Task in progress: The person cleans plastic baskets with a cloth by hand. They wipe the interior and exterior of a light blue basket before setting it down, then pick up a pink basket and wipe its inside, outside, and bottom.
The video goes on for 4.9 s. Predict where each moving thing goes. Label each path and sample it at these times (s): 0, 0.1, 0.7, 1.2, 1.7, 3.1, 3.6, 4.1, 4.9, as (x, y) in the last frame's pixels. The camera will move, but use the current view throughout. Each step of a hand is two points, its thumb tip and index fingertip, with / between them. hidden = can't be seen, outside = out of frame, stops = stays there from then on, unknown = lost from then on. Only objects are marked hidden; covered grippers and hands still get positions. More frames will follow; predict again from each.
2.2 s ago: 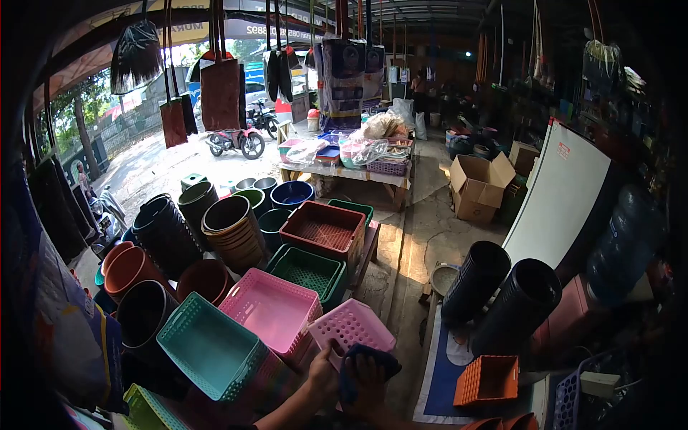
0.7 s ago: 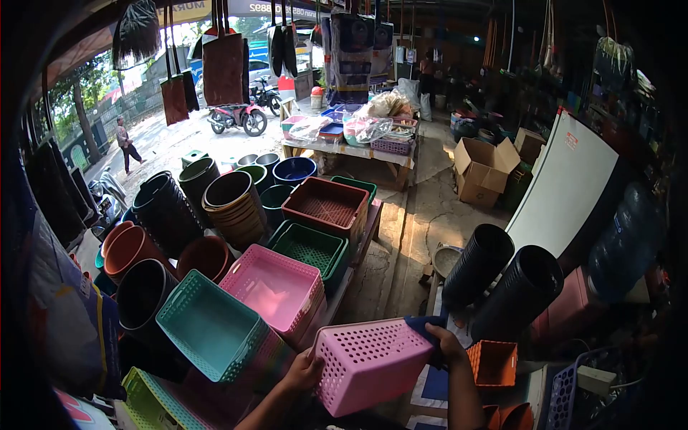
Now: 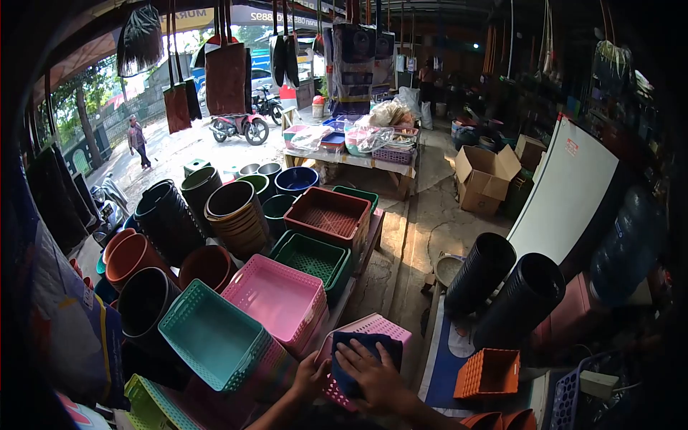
pink perforated plastic basket: (363, 355) (365, 356) (372, 358) (370, 345) (355, 367) outside outside (190, 422) (210, 414)
dark blue cloth: (367, 357) (372, 355) (424, 330) (411, 352) (432, 355) outside outside outside (279, 426)
left hand: (330, 360)/(333, 360) (327, 356)/(333, 357) (314, 348)/(332, 347) (311, 343)/(332, 345) (299, 362)/(322, 365) outside outside/(237, 418) (235, 428)/(231, 410) (259, 429)/(251, 416)
right hand: (342, 403)/(336, 358) (342, 396)/(343, 355) (406, 352)/(424, 323) (398, 376)/(404, 352) (435, 362)/(434, 351) outside outside/(268, 429) outside/(240, 425) outside/(282, 418)

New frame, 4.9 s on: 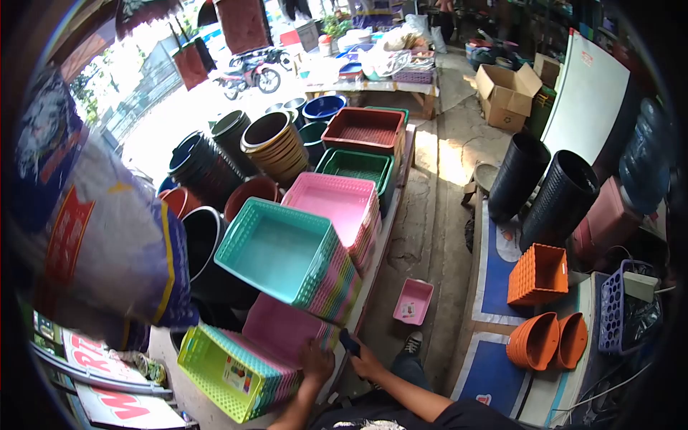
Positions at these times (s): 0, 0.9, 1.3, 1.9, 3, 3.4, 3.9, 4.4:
pink perforated plastic basket: (413, 302) (413, 302) (415, 297) (416, 298) (416, 234) (414, 238) (410, 248) (385, 292)
dark blue cloth: (349, 343) (434, 314) (420, 315) (425, 313) (452, 263) (449, 267) (446, 279) (429, 302)
white printed paper label: (409, 309) (409, 309) (409, 309) (409, 308) (412, 276) (413, 254) (416, 264) (332, 340)
left hand: (330, 352)/(321, 337) (394, 310)/(388, 306) (400, 311)/(394, 307) (401, 305)/(395, 305) (428, 263)/(428, 232) (425, 258)/(413, 235) (429, 257)/(418, 251) (317, 336)/(311, 333)
right hand: (349, 353)/(351, 334) (437, 308)/(439, 312) (424, 309)/(428, 310) (426, 309)/(433, 309) (446, 256)/(457, 244) (443, 259)/(454, 248) (441, 267)/(451, 255) (422, 289)/(426, 280)

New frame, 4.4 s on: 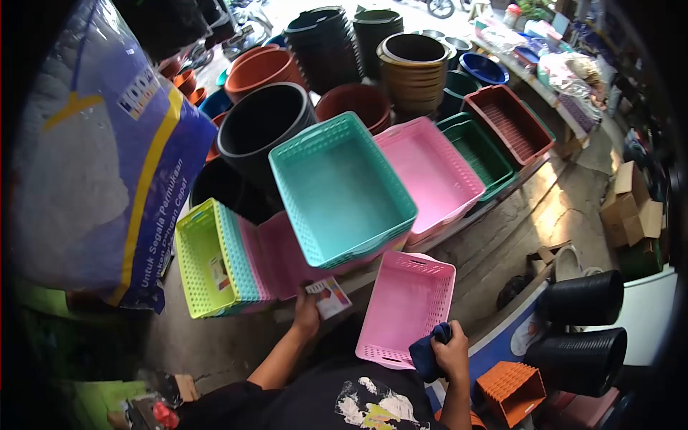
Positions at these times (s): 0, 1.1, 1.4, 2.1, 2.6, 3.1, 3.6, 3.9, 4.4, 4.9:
pink perforated plastic basket: (406, 310) (470, 307) (499, 306) (502, 295) (501, 309) (501, 306) (495, 344) (481, 326) (496, 337) (504, 303)
dark blue cloth: (429, 354) (479, 357) (529, 338) (522, 261) (489, 289) (457, 319) (506, 323) (541, 342) (528, 314) (487, 327)
left hand: (318, 292)/(315, 282) (444, 292)/(454, 272) (480, 304)/(486, 263) (480, 294)/(495, 248) (478, 305)/(495, 264) (466, 311)/(486, 267) (473, 344)/(489, 297) (473, 314)/(480, 278) (492, 331)/(506, 280) (489, 299)/(499, 249)
right hand: (435, 338)/(446, 333) (492, 350)/(501, 344) (489, 350)/(532, 328) (503, 265)/(540, 243) (450, 305)/(483, 273) (436, 315)/(433, 310) (513, 313)/(501, 312) (542, 360)/(542, 326) (502, 322)/(520, 295) (458, 334)/(476, 311)

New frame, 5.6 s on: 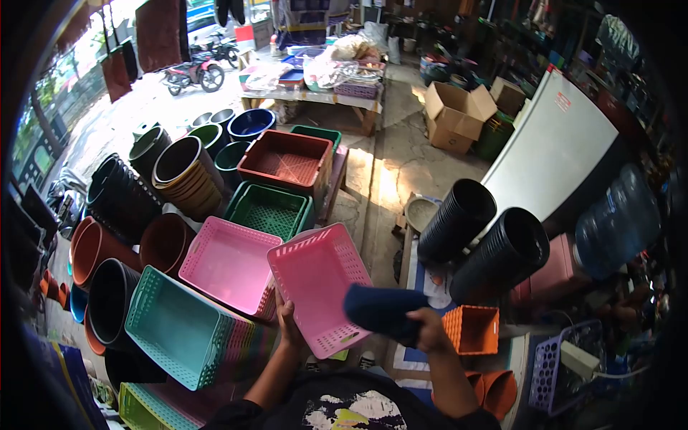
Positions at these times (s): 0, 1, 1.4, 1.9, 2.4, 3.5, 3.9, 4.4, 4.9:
pink perforated plastic basket: (323, 288) (317, 278) (334, 297) (343, 279) (370, 248) (344, 300) (343, 302) (329, 301) (329, 282)
dark blue cloth: (385, 312) (359, 271) (359, 273) (349, 292) (371, 282) (401, 265) (343, 291) (379, 253) (339, 303)
left hand: (290, 305)/(295, 277) (332, 326)/(337, 311) (320, 286)/(330, 291) (309, 268)/(330, 265) (318, 272)/(347, 265) (277, 311)/(297, 305) (295, 305)/(299, 313) (264, 294)/(286, 283) (268, 298)/(294, 289)
right hand: (407, 315)/(391, 310) (356, 289)/(356, 278) (343, 320)/(340, 263) (327, 336)/(321, 287) (342, 310)/(369, 271) (393, 267)/(386, 269) (335, 334)/(323, 286) (367, 294)/(371, 243) (347, 347)/(330, 310)

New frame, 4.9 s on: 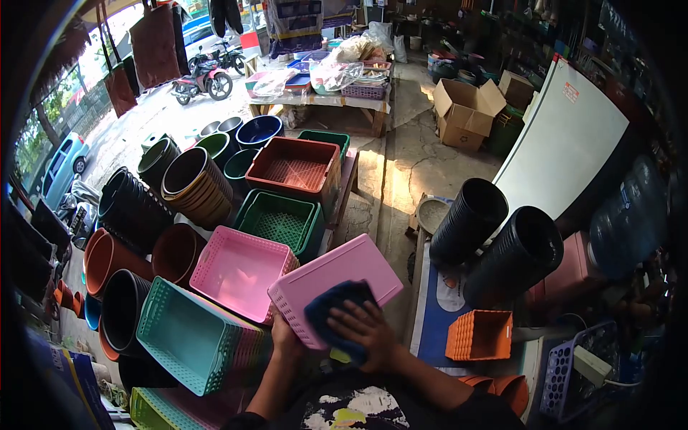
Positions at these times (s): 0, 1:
pink perforated plastic basket: (334, 290) (278, 424)
dark blue cloth: (341, 314) (283, 386)
left hand: (274, 307)/(299, 298) (265, 414)/(261, 413)
right hand: (349, 357)/(330, 320) (298, 387)/(277, 386)

